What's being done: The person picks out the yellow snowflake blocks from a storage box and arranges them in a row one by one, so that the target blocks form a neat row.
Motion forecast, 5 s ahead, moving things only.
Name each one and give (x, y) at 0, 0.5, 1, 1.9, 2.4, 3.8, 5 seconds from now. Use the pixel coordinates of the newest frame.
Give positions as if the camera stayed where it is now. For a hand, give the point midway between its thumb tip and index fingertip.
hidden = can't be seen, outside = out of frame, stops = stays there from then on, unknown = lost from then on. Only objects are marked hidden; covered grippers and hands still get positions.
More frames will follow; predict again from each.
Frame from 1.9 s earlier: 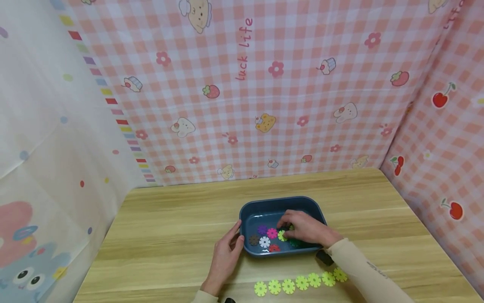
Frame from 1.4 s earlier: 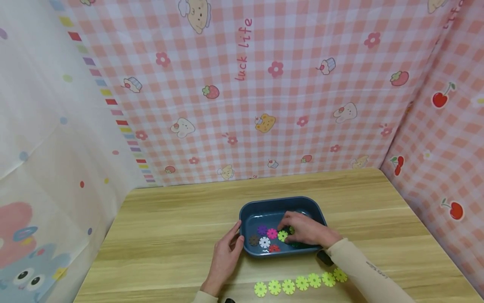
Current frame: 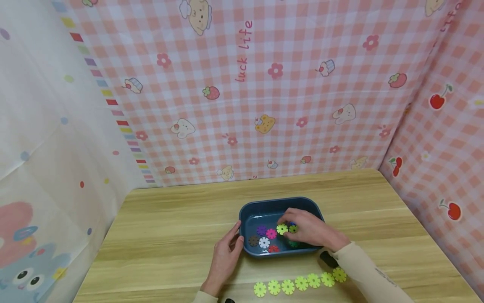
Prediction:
yellow snowflake block: (282, 229) (286, 226) (295, 226) (319, 233) (333, 238) (358, 259) (364, 268)
right hand: (278, 227) (282, 225) (290, 225) (312, 231) (325, 236) (351, 254) (354, 264)

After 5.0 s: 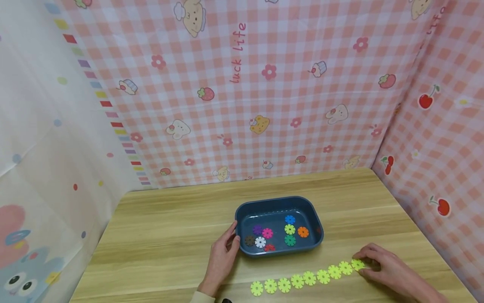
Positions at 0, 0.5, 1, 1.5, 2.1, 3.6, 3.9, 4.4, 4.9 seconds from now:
yellow snowflake block: (290, 229) (290, 229) (290, 229) (290, 229) (290, 229) (283, 229) (276, 229) stops
right hand: (349, 261) (348, 260) (348, 251) (335, 236) (306, 225) (273, 228) stops

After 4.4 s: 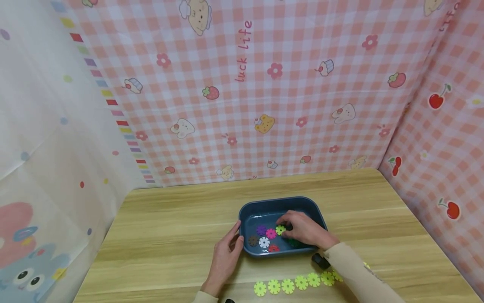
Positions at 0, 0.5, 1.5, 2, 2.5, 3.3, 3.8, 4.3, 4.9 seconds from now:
yellow snowflake block: (281, 230) (281, 230) (279, 229) (278, 226) (283, 222) (299, 222) (310, 226) (322, 228) (337, 235)
right hand: (276, 226) (278, 228) (275, 226) (275, 225) (278, 222) (294, 221) (305, 223) (316, 226) (329, 232)

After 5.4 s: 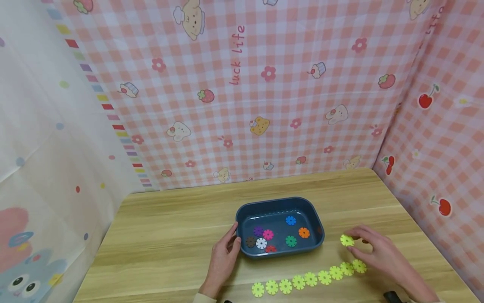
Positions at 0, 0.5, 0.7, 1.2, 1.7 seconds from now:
yellow snowflake block: (347, 240) (359, 244) (363, 246) (370, 255) (372, 260)
right hand: (339, 237) (351, 241) (355, 243) (361, 253) (363, 257)

